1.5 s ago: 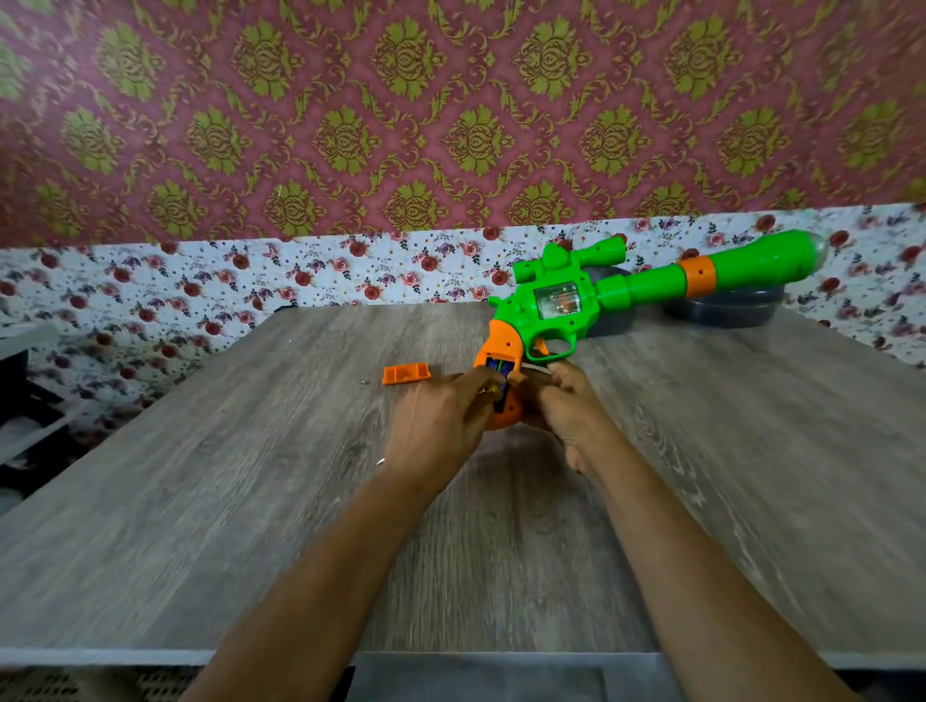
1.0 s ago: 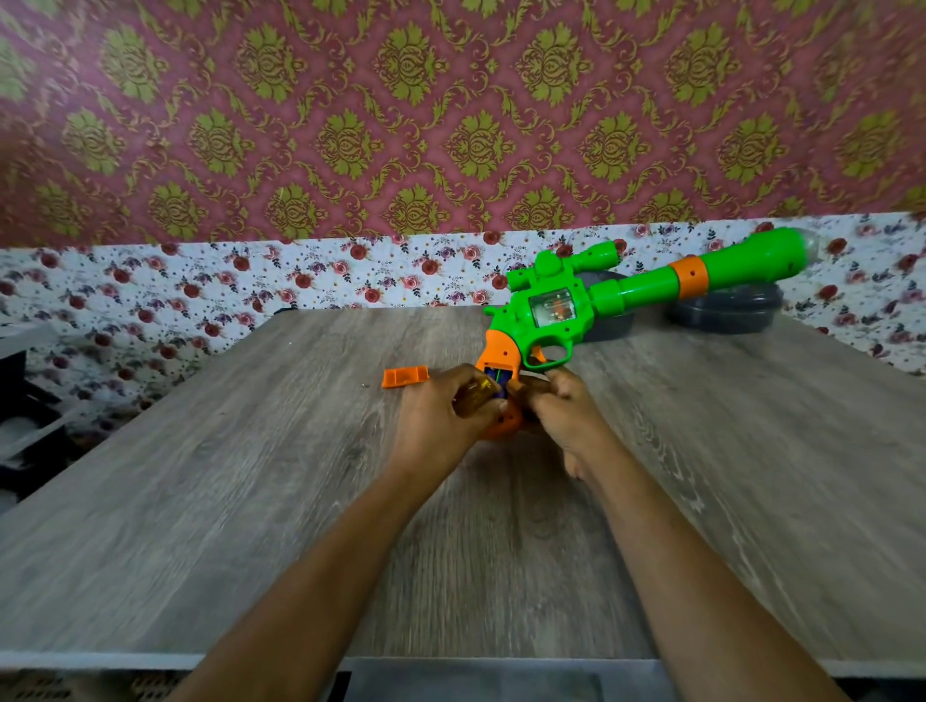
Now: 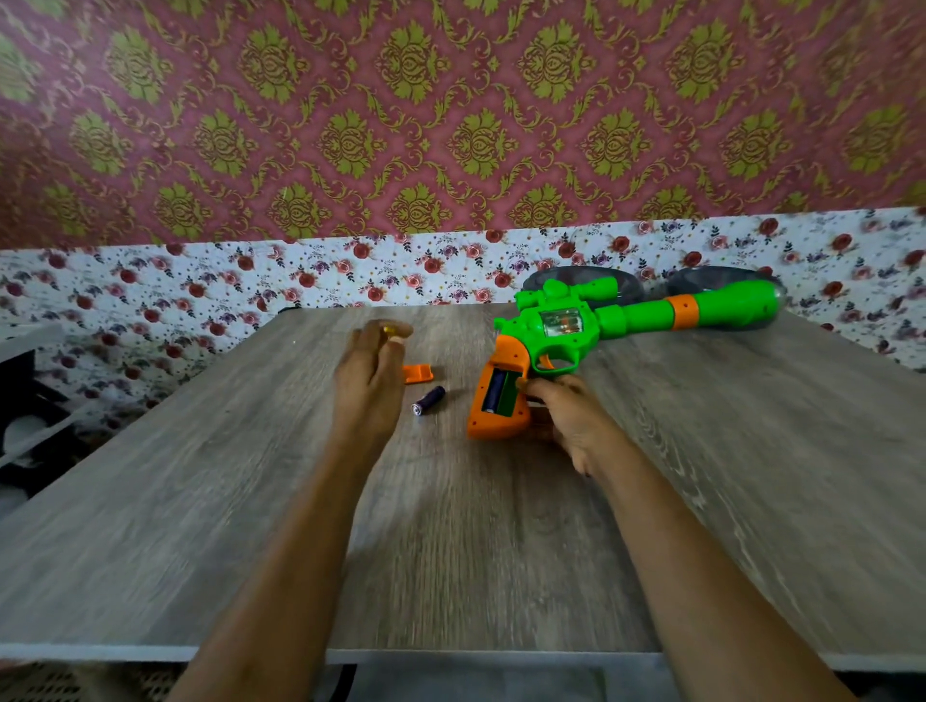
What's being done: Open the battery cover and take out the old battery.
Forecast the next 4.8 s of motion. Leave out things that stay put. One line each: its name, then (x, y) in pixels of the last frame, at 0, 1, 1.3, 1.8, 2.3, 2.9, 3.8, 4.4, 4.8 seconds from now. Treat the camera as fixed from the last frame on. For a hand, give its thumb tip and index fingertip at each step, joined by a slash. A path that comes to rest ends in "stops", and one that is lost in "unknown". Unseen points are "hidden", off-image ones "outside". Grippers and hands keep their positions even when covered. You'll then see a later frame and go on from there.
green and orange toy gun: (580, 321) (566, 315) (556, 308) (554, 308) (553, 301) (548, 302) (538, 295) (549, 302) (553, 301)
yellow-handled screwdriver: (388, 333) (469, 357) (431, 354) (428, 358) (454, 343) (425, 341) (399, 353) (422, 348) (466, 379)
dark blue AA battery: (493, 391) (490, 404) (483, 404) (486, 405) (489, 407) (483, 408) stops
left hand: (396, 332)/(415, 328) (491, 364)/(473, 346) (419, 333)/(413, 329) (413, 322)/(408, 331) (478, 344)/(468, 319) (429, 312)/(406, 314) (370, 311)/(367, 335) (444, 346)/(438, 346) (490, 385)/(467, 370)
right hand: (511, 378)/(508, 381) (510, 396)/(501, 387) (501, 392)/(495, 374) (499, 387)/(492, 370) (498, 389)/(494, 371) (495, 389)/(489, 368) (492, 390)/(484, 366) (496, 386)/(493, 365) (495, 383)/(492, 364)

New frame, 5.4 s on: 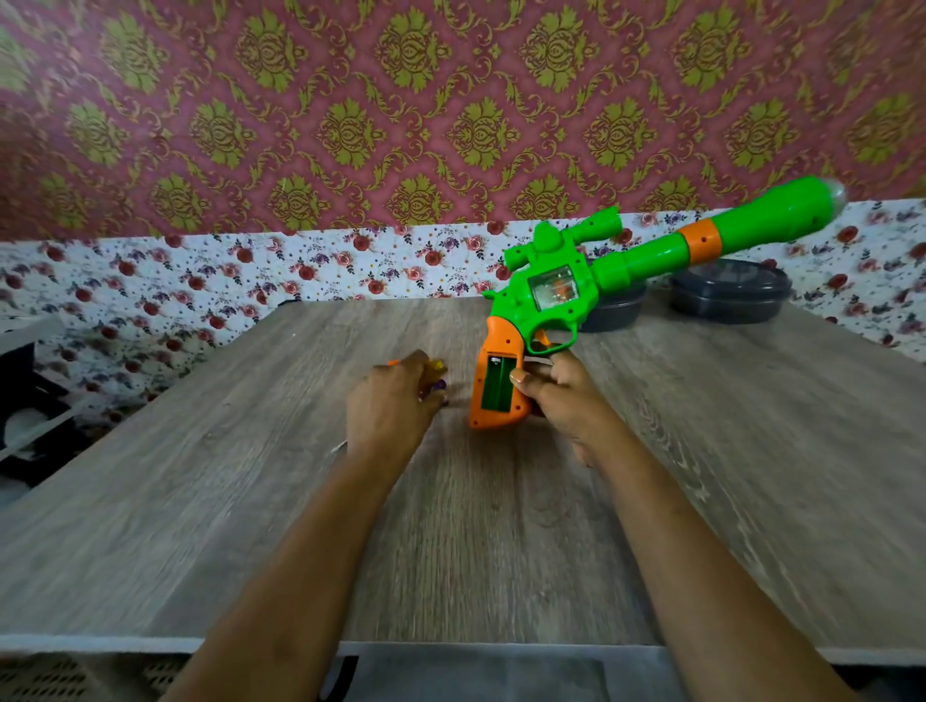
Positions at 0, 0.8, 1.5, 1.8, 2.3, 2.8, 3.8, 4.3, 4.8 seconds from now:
green and orange toy gun: (574, 282) (568, 269) (584, 291) (588, 295) (584, 292) (577, 299) (591, 310) (587, 291) (592, 260)
yellow-handled screwdriver: (431, 369) (423, 339) (453, 330) (461, 334) (467, 340) (452, 345) (482, 360) (451, 358) (412, 364)
dark blue AA battery: (435, 386) (449, 420) stops
dark blue AA battery: hidden hidden hidden hidden hidden hidden hidden (503, 387) (498, 364)
left hand: (443, 381)/(425, 370) (432, 350)/(432, 336) (448, 323)/(433, 290) (461, 333)/(448, 311) (487, 345)/(458, 324) (450, 329)/(434, 316) (502, 361)/(479, 339) (472, 345)/(451, 324) (395, 317)/(381, 307)
right hand: (510, 373)/(511, 348) (509, 374)/(515, 333) (512, 370)/(509, 348) (516, 370)/(507, 351) (514, 374)/(509, 356) (509, 375)/(500, 366) (517, 366)/(514, 359) (517, 381)/(518, 366) (517, 355)/(515, 324)

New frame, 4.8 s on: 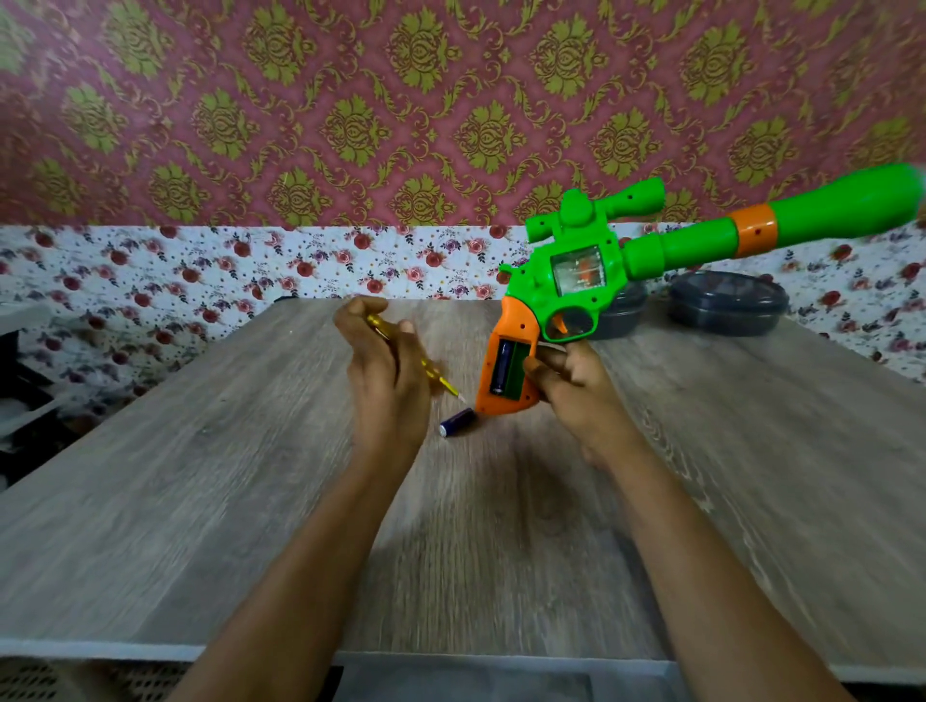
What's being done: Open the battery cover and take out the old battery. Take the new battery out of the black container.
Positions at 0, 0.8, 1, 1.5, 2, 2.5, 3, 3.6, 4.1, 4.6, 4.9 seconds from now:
green and orange toy gun: (602, 266) (433, 316) (507, 276) (577, 300) (567, 310) (555, 321) (552, 333) (551, 378) (554, 390) stops
yellow-handled screwdriver: (422, 365) (430, 434) (431, 450) (418, 388) (393, 343) (310, 360) (311, 397) stops
dark blue AA battery: (502, 368) (480, 386) (474, 391) (436, 389) (421, 397) stops
left hand: (403, 316)/(390, 306) (470, 393)/(488, 378) (461, 394)/(467, 387) (430, 385)/(429, 368) (405, 329)/(399, 320) (296, 361)/(301, 353) (305, 399)/(297, 397) (483, 450)/(481, 410) (468, 454)/(467, 436) (556, 398)/(551, 393) (715, 372)/(711, 363)
right hand: (523, 360)/(521, 328) (500, 439)/(494, 346) (518, 383)/(531, 336) (516, 384)/(510, 374) (513, 385)/(517, 381) (500, 395)/(494, 393) (501, 400)/(496, 398) (494, 437)/(490, 433) (503, 441)/(530, 428) (663, 428)/(684, 396) (829, 406)/(855, 372)

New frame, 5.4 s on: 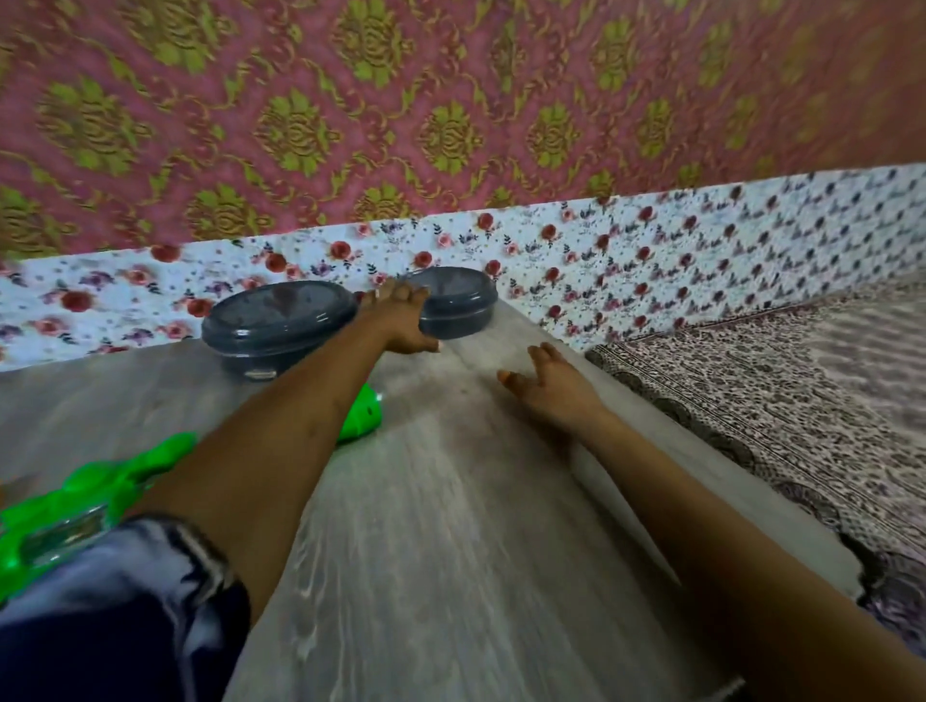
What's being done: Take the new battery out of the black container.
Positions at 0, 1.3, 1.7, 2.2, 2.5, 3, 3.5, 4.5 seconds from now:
small translucent grey container base: (454, 317) (598, 605) (592, 575) (579, 560) (544, 520) (526, 503) stops
small dark round lid: (453, 287) (597, 520) (597, 498) (593, 500) (541, 393) (442, 327) (469, 361) (474, 363)
left hand: (439, 341)/(421, 280) outside/(603, 570) (595, 631)/(640, 507) (591, 641)/(566, 558) (551, 433)/(540, 388) (414, 321)/(383, 309) (450, 384)/(434, 383) outside
right hand: (498, 373)/(529, 341) outside/(721, 535) (555, 667)/(706, 493) (549, 660)/(686, 482) (543, 652)/(688, 475) (604, 486)/(645, 427) (619, 495)/(644, 427) outside/(65, 530)

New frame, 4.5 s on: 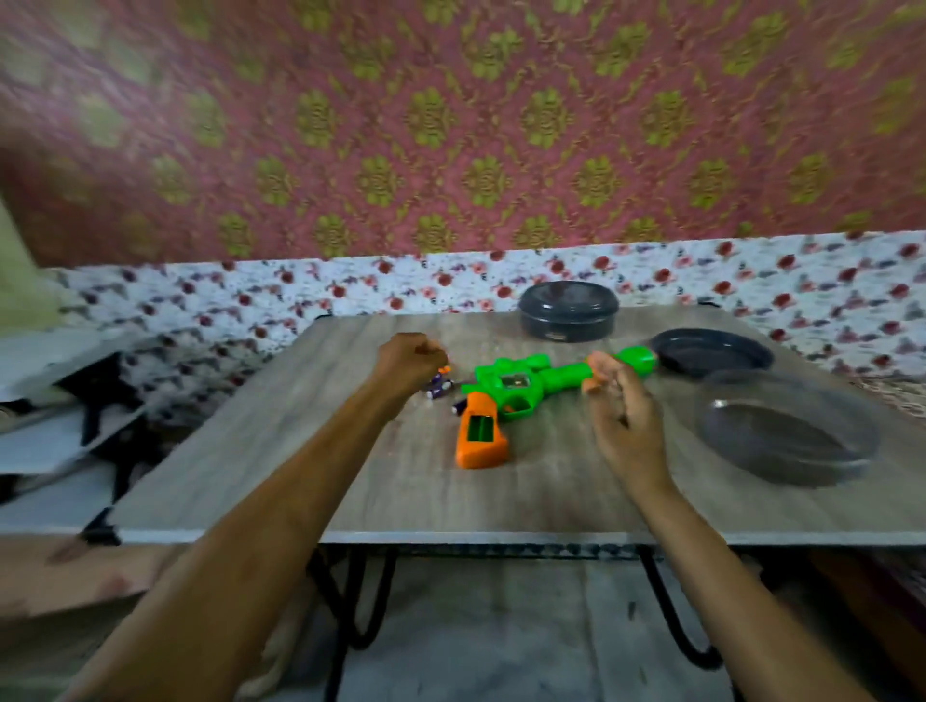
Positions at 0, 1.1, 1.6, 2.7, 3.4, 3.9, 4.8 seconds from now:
dark blue AA battery: (434, 382) hidden (465, 347) (746, 421) (746, 421) (746, 421) hidden
dark blue AA battery: (460, 407) hidden (534, 343) (775, 440) hidden hidden hidden
dark blue AA battery: (441, 389) (424, 391) (480, 354) (765, 434) (765, 434) (765, 434) hidden
small translucent grey container base: (784, 430) (784, 430) (784, 430) (784, 430) (755, 428) (762, 427) (770, 448)
small dark round lid: (709, 353) (709, 353) (709, 353) (709, 353) (714, 351) (720, 316) (771, 403)
left hand: (447, 356)/(440, 367) (417, 395)/(413, 386) (473, 359)/(467, 355) (739, 384)/(737, 378) (698, 358)/(695, 354) (670, 304)/(681, 309) (727, 387)/(723, 382)
right hand: (584, 382)/(584, 356) (437, 387)/(428, 381) (525, 353)/(519, 344) (801, 401)/(802, 377) (843, 400)/(841, 382) (847, 395)/(845, 390) (838, 400)/(833, 406)

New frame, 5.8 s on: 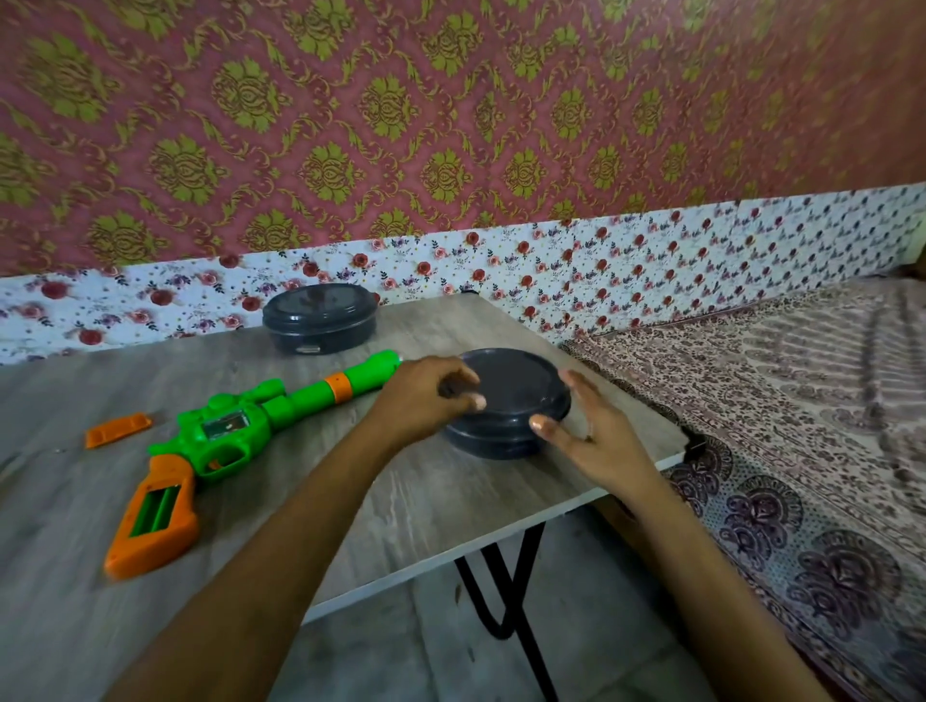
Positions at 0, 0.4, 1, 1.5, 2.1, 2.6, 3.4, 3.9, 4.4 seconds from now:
small translucent grey container base: (503, 431) (486, 388) (453, 315) (428, 305) (442, 304) stops
small dark round lid: (503, 385) (485, 347) (454, 290) (439, 282) stops
large dark lidded container: (320, 318) (320, 318) (320, 318) (330, 317) (327, 304) (452, 322) (530, 404) (528, 399) (523, 403)
left hand: (483, 399)/(476, 380) (471, 375)/(472, 355) (436, 308)/(436, 297) (373, 274)/(367, 259) (304, 296)/(289, 312) (413, 310)/(401, 316) (510, 409)/(497, 343) (518, 444)/(538, 385) (512, 431)/(547, 381)
right hand: (531, 414)/(553, 368) (506, 379)/(525, 336) (467, 309)/(478, 281) (423, 289)/(426, 290) (348, 291)/(376, 290) (491, 318)/(505, 310) (535, 467)/(605, 374) (516, 460)/(607, 378) (510, 458)/(599, 381)

